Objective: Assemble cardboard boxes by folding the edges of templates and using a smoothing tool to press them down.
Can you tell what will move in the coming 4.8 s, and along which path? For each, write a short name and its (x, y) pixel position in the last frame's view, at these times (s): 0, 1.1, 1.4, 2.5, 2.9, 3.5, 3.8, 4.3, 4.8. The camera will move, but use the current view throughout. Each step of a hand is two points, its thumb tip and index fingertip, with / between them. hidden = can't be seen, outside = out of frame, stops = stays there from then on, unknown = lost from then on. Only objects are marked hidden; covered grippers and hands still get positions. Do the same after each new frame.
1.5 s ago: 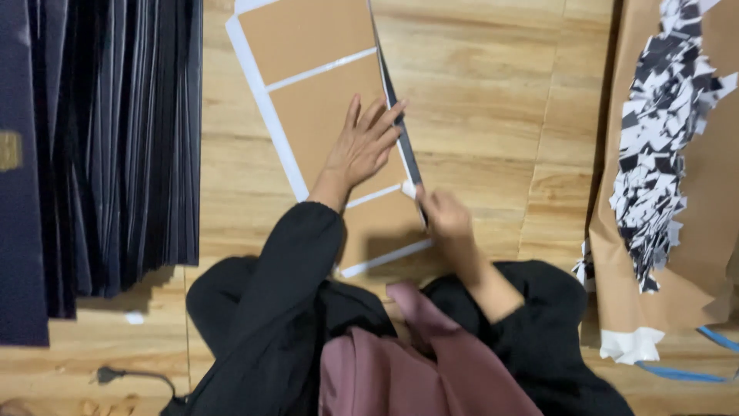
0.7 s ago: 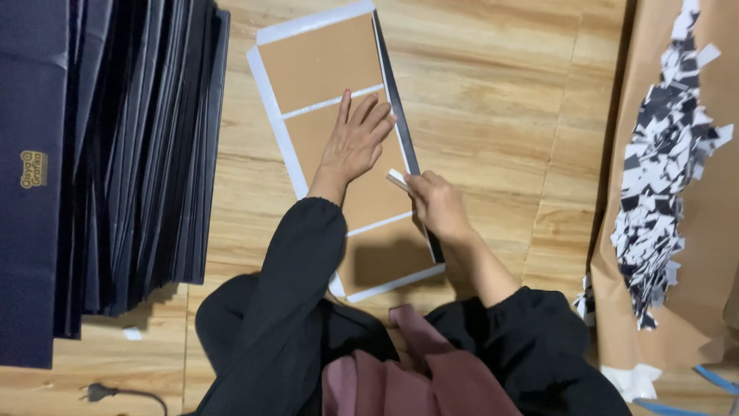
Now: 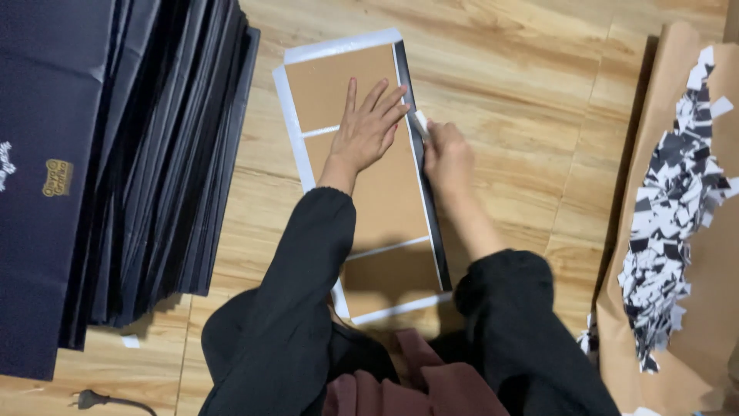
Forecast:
narrow cardboard template with dark cover: (363, 179) (365, 181) (364, 182) (587, 393) (444, 237) (383, 188) (383, 193) (382, 193) (378, 188)
white smoothing tool: (420, 125) (396, 113) (437, 219) (594, 265) (594, 265) (594, 265) (594, 265) (582, 248) (462, 230)
left hand: (396, 125)/(409, 106) (376, 117)/(381, 100) (388, 164)/(402, 124) (570, 371)/(558, 340) (392, 104)/(367, 95) (411, 228)/(461, 196) (416, 234)/(450, 213) (430, 250)/(446, 219) (427, 237)/(442, 217)
right hand: (434, 143)/(432, 129) (412, 140)/(404, 131) (443, 246)/(440, 228) (594, 331)/(549, 294) (584, 343)/(521, 298) (452, 273)/(472, 248) (458, 277)/(460, 252) (572, 253)/(591, 254) (461, 236)/(464, 227)

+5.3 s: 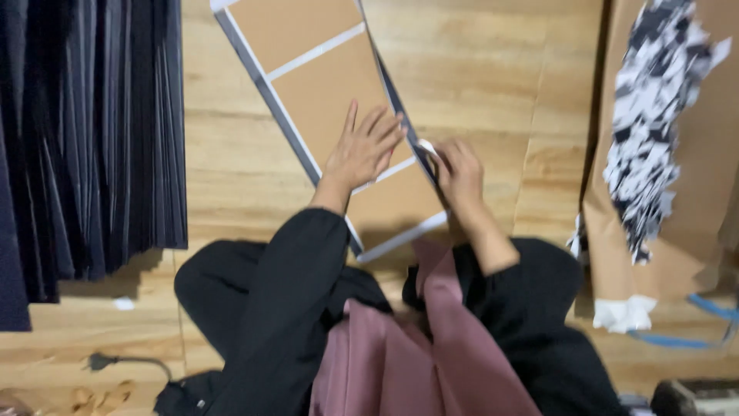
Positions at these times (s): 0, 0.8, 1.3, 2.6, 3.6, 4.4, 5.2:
narrow cardboard template with dark cover: (333, 118) (327, 116) (327, 121) (320, 120) (335, 113) (348, 135) (330, 130)
white smoothing tool: (430, 150) (420, 123) (393, 131) outside (463, 180) (572, 205) (545, 187)
left hand: (391, 157)/(403, 138) (373, 117)/(387, 89) (358, 109)/(376, 75) (322, 50)/(327, 42) (384, 118)/(400, 63) (447, 113)/(445, 85) (439, 167)/(462, 133)
right hand: (432, 160)/(433, 157) (419, 140)/(421, 129) (396, 139)/(396, 133) outside (461, 186)/(459, 180) (466, 190)/(468, 172) (553, 196)/(547, 181)

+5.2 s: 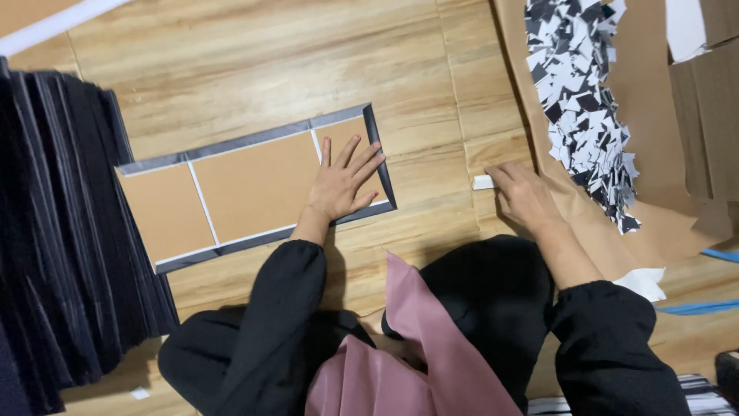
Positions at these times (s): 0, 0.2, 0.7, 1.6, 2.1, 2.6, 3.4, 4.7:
narrow cardboard template with dark cover: (260, 188) (252, 185) (251, 189) (250, 197) (261, 202) (275, 202) (299, 202) (289, 208)
white smoothing tool: (486, 181) (451, 150) (372, 130) (379, 183) (445, 208) (507, 196) (507, 196) (393, 109)
left hand: (375, 192)/(385, 155) (371, 187)/(379, 154) (369, 185)/(372, 158) (367, 186)/(358, 139) (389, 171)/(391, 170) unknown
right hand: (499, 187)/(489, 174) (454, 164)/(455, 150) (381, 140)/(382, 139) (383, 182)/(385, 189) (453, 226)/(453, 205) (548, 201)/(479, 185) (410, 189)/(426, 158) (402, 116)/(400, 106)

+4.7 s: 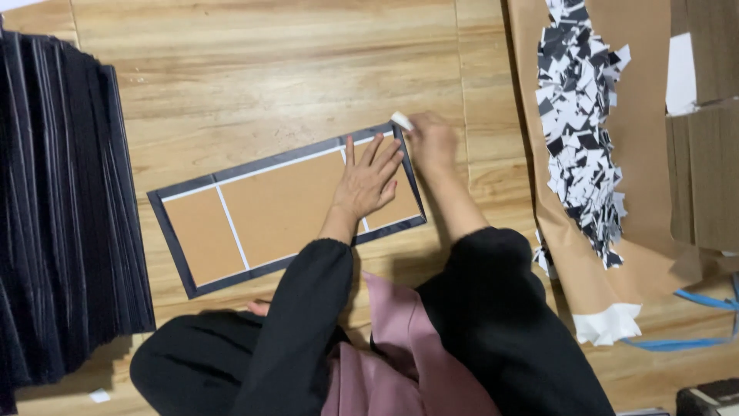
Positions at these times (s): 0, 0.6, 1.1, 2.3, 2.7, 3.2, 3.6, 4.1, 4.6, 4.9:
narrow cardboard template with dark cover: (289, 208) (282, 206) (289, 208) (329, 207) (354, 287) (316, 330) outside (32, 317) (122, 259) (266, 249)
white smoothing tool: (403, 121) (413, 208) (397, 122) (441, 262) stops
left hand: (395, 182)/(404, 151) (393, 181)/(401, 153) (394, 182)/(394, 136) (190, 215)/(175, 202) (184, 366)/(183, 363) outside outside outside outside outside/(240, 395)
right hand: (412, 130)/(412, 120) (419, 221)/(419, 220) (403, 135)/(401, 124) (433, 181)/(440, 170) (487, 252)/(489, 243) (461, 266)/(478, 229) unknown

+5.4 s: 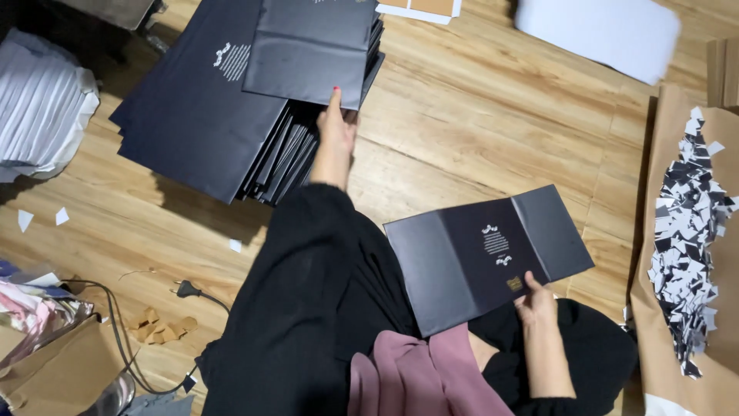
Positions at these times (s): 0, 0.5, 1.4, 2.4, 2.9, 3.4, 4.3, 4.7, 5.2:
narrow cardboard template with dark cover: (490, 257) (493, 238) (493, 186) (246, 52) hidden hidden hidden hidden hidden
wide cardboard template with white flaps: (418, 8) (418, 8) (418, 8) (418, 8) outside outside (470, 152) (472, 144) (466, 139)
wide dark printed box cover: (314, 40) (249, 57) (237, 69) hidden hidden hidden hidden hidden hidden
left hand: (339, 84)/(336, 96) (191, 136)/(183, 145) (421, 244)/(458, 248) (307, 119)/(230, 87) (468, 26)/outside (473, 14)/outside (420, 253)/(426, 232) (496, 180)/(519, 177) (474, 187)/(512, 172)
right hand: (525, 261)/(525, 271) (507, 268)/(524, 270) (538, 214)/(577, 182) (463, 166)/(478, 154) (474, 169)/(495, 148) (490, 155)/(511, 132) (490, 225)/(509, 208) (493, 230)/(516, 216) (498, 227)/(508, 204)

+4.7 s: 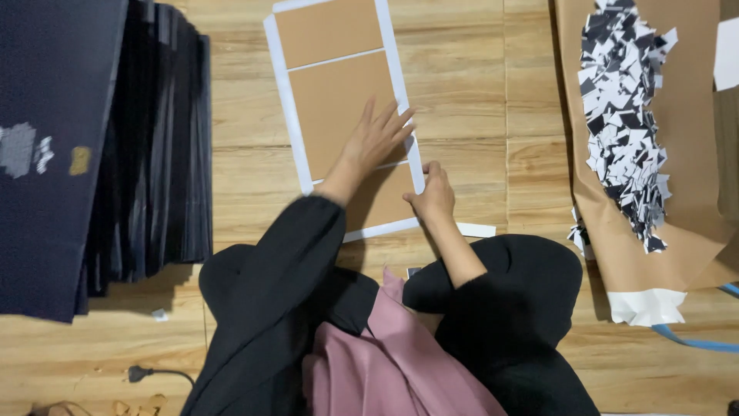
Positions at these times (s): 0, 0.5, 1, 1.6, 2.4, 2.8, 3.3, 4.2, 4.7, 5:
white smoothing tool: (475, 230) (475, 230) (453, 221) (390, 146) (382, 172) (407, 154) (399, 208) (403, 214) (394, 148) (399, 143)
wide cardboard template with white flaps: (344, 113) (339, 106) (329, 127) (330, 130) (320, 126) (322, 128) (321, 121) (321, 125) stops
left hand: (388, 142)/(411, 128) (373, 154)/(406, 120) (392, 171)/(391, 127) (346, 94)/(373, 58) (373, 152)/(392, 126) (374, 149)/(385, 130) (371, 146)/(383, 130) (370, 138)/(377, 131) (364, 113)/(377, 94) (348, 106)/(360, 85)
right hand: (406, 197)/(424, 171) (408, 194)/(410, 163) (458, 224)/(464, 207) (377, 173)/(398, 139) (371, 187)/(384, 147) (407, 159)/(412, 155) (402, 207)/(404, 200) (405, 209)/(411, 216) (395, 156)/(399, 154) (395, 140)/(400, 135)

